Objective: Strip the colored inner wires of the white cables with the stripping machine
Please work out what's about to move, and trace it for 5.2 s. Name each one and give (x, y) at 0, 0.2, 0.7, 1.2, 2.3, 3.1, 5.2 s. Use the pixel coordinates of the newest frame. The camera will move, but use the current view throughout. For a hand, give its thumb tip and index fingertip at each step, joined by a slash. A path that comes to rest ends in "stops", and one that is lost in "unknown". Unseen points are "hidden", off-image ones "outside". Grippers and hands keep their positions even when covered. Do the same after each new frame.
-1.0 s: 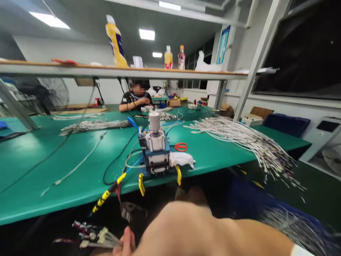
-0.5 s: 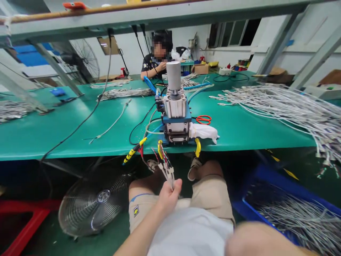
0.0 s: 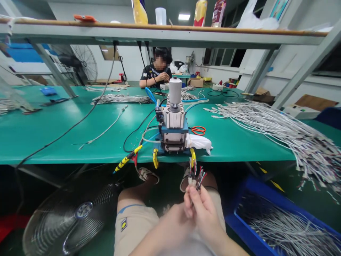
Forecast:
bunch of white cables with colored wire ends: (194, 183) (195, 184) (209, 182) (198, 184) (190, 182) (192, 187) (188, 190)
single white cable with colored wire ends: hidden hidden (153, 189) (166, 192) (172, 196) (173, 196) (173, 202)
left hand: (197, 220)/(199, 208) (178, 195)/(181, 181) (154, 183)/(159, 182) (169, 193)/(171, 197) (175, 199)/(177, 202) (176, 198)/(174, 199) (175, 199)/(173, 204)
right hand: (192, 187)/(186, 193) (193, 187)/(187, 189) (209, 172)/(205, 176) (182, 179)/(176, 181) (174, 184)/(177, 188) (171, 190)/(174, 194) (175, 198)/(177, 193)

